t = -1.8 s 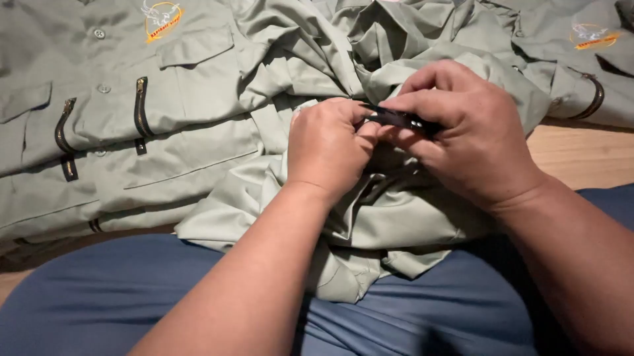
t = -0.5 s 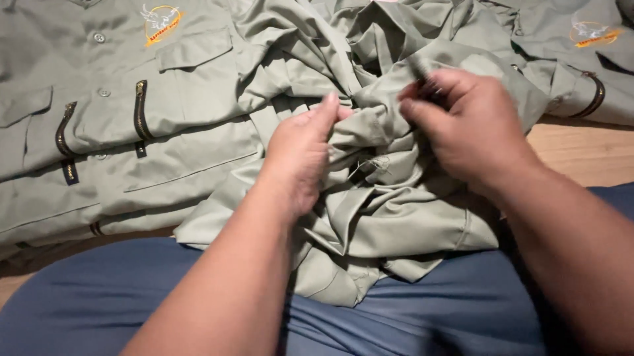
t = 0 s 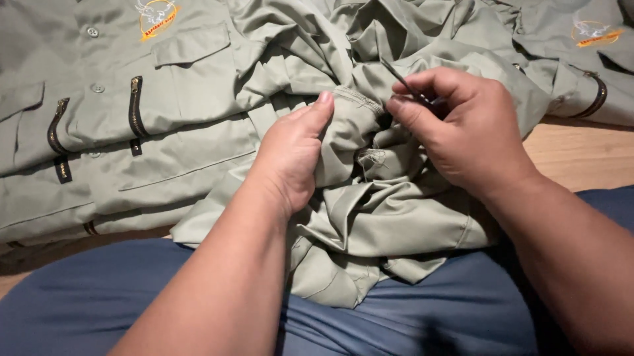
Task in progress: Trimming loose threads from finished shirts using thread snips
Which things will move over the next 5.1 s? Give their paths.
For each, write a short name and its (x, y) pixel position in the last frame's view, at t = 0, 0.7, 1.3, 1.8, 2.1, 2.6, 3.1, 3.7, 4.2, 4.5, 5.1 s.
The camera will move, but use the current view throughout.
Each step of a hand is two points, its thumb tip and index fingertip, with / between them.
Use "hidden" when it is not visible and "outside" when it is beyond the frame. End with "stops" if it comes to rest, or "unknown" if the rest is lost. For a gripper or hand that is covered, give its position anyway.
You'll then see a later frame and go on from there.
black thread snips: (412, 89) (453, 59) (390, 110) (390, 113) (389, 112) (393, 97) (499, 41) (459, 84) (422, 93) (416, 89) (392, 137)
crumpled green work shirt: (371, 168) (374, 163) (371, 162) (370, 164) (371, 166) (373, 169) (383, 158) (371, 155) (368, 155) (359, 157) (354, 156)
left hand: (331, 91)/(346, 107) (332, 99)/(342, 100) (334, 106)/(338, 84) (348, 109)/(340, 88) (353, 106)/(346, 89) (355, 106)/(349, 89) (366, 173)/(307, 91) (295, 119)/(296, 115) (300, 164)/(300, 158) (228, 123)/(236, 123) (232, 102)/(222, 108)
right hand: (391, 103)/(397, 90) (417, 75)/(424, 87) (387, 120)/(385, 92) (385, 124)/(382, 97) (384, 122)/(379, 96) (393, 106)/(390, 85) (461, 52)/(468, 66) (412, 87)/(447, 18) (395, 114)/(399, 99) (383, 112)/(388, 102) (379, 165)/(373, 125)

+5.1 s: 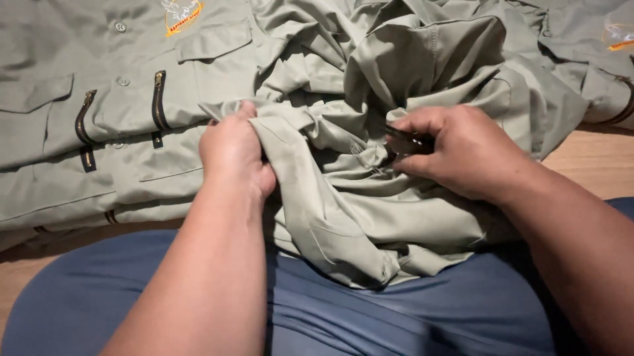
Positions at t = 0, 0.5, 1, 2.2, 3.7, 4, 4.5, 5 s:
black thread snips: (411, 139) (433, 128) (471, 94) (525, 63) (414, 114) (433, 116) (405, 132) (378, 122)
crumpled green work shirt: (371, 158) (377, 155) (386, 150) (379, 141) (374, 145) (374, 140) (369, 121) (360, 100)
left hand: (252, 101)/(242, 107) (311, 118)/(291, 107) (290, 168)/(272, 175) (230, 95)/(227, 84) (285, 89)/(308, 94) (252, 97)/(273, 109) (257, 89)/(288, 97) (324, 96)/(343, 98)
right hand: (397, 168)/(391, 127) (399, 145)/(396, 128) (459, 100)/(463, 101) (495, 75)/(506, 71) (371, 123)/(368, 115) (391, 138)/(402, 132) (364, 138)/(370, 109) (344, 130)/(352, 121)

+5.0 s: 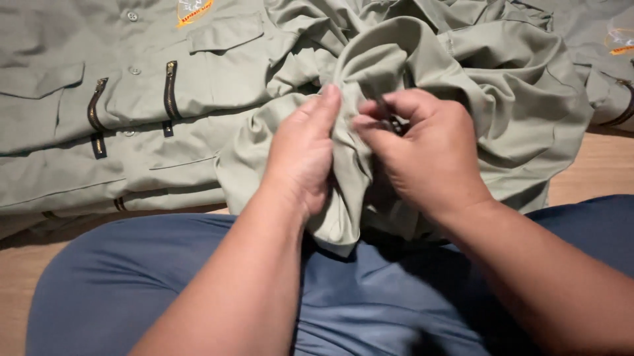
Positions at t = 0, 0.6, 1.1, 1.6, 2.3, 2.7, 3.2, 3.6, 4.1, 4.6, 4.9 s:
black thread snips: (388, 116) (411, 135) (453, 97) (444, 110) (426, 126) (422, 154) (484, 91) (437, 154) (494, 93) (598, 77) (577, 85)
crumpled green work shirt: (371, 94) (385, 102) (391, 116) (394, 122) (376, 124) (391, 120) (393, 116) (388, 115) (388, 128) (398, 120) (392, 120)
left hand: (336, 89)/(353, 92) (331, 91)/(350, 97) (328, 94)/(344, 105) (379, 126)/(384, 112) (243, 98)/(225, 86) (276, 109)/(279, 103) (255, 88)/(251, 96) (250, 103)/(248, 89) (338, 177)/(315, 128) (317, 140)/(310, 120) (463, 253)/(443, 193)
right hand: (355, 122)/(362, 114) (374, 131)/(375, 131) (413, 96)/(413, 117) (403, 110)/(416, 120) (394, 135)/(397, 123) (405, 172)/(399, 168) (475, 109)/(464, 94) (392, 192)/(393, 179) (469, 102)/(451, 100) (547, 98)/(545, 91) (519, 110)/(528, 104)

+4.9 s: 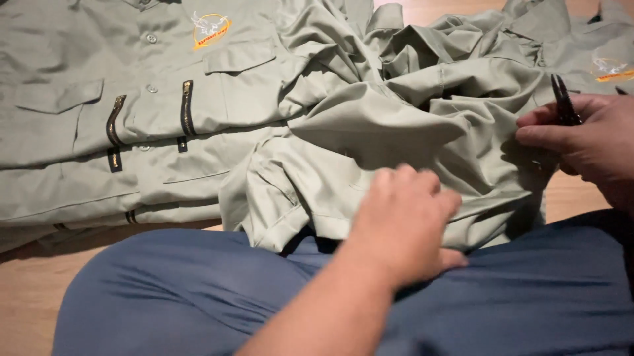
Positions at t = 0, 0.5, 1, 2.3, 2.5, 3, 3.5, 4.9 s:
black thread snips: (566, 109) (473, 149) (485, 127) (505, 100) (465, 118) (498, 107) (478, 130) (453, 137)
crumpled green work shirt: (396, 138) (399, 140) (399, 147) (427, 164) (421, 183) (423, 177) (420, 185) (414, 181)
left hand: (467, 265)/(446, 207) (445, 228)/(428, 240) (365, 199)/(371, 198) (409, 138)/(416, 131) (414, 134)/(419, 135) (432, 148)/(436, 126) (438, 150)/(426, 150) (425, 140)/(427, 137)
right hand: (514, 130)/(522, 125) (445, 162)/(436, 154) (442, 154)/(451, 161) (461, 99)/(464, 94) (426, 123)/(443, 105) (462, 106)/(466, 130) (447, 130)/(444, 130) (451, 149)/(452, 122)

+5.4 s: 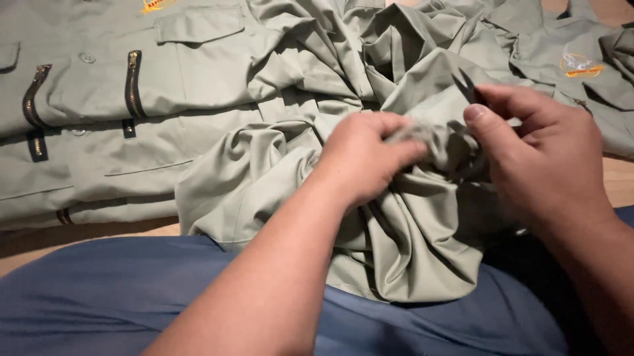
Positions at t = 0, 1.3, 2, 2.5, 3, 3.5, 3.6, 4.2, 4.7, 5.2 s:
black thread snips: (474, 96) (480, 131) (455, 132) (463, 135) (460, 120) (479, 119) (483, 114) (474, 122) (466, 125) (499, 113)
crumpled green work shirt: (406, 178) (388, 112) (376, 126) (382, 121) (382, 127) (363, 129) (358, 110) (386, 169) (377, 114) (412, 162)
left hand: (422, 148)/(424, 139) (389, 165)/(377, 172) (302, 113)/(297, 108) (353, 118)/(351, 139) (382, 160)/(383, 151) (458, 206)/(439, 171) (475, 150)/(398, 195) (409, 146)/(410, 160) (413, 141)/(413, 148) (413, 139)/(413, 146)
right hand: (472, 111)/(475, 93) (432, 144)/(438, 115) (444, 150)/(429, 136) (442, 148)/(429, 137) (443, 120)/(432, 131) (437, 125)/(447, 108) (436, 122)/(446, 110) (426, 135)/(441, 123) (421, 128)/(423, 135) (459, 107)/(453, 135)

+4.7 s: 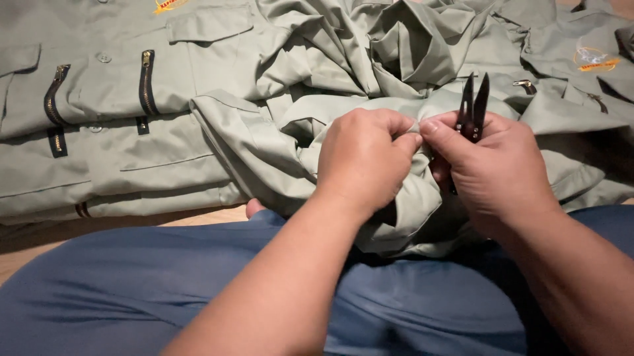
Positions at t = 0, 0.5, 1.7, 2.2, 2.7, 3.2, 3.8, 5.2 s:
black thread snips: (471, 119) (503, 107) (437, 119) (440, 142) (500, 98) (475, 124) (481, 124) (502, 106)
crumpled green work shirt: (381, 109) (416, 156) (406, 158) (373, 139) (407, 145) (413, 151) (398, 167) (395, 155)
left hand: (417, 136)/(418, 143) (417, 133)/(418, 141) (408, 128)/(418, 127) (275, 126)/(206, 118) (414, 122)/(412, 107) (408, 90)/(391, 30) (428, 141)/(436, 122) (392, 103)/(367, 130)
right hand: (425, 122)/(428, 130) (463, 101)/(457, 129) (439, 124)/(434, 155) (423, 159)/(423, 160) (494, 75)/(453, 102) (428, 144)/(441, 141) (442, 139)/(440, 129) (460, 111)/(468, 126)

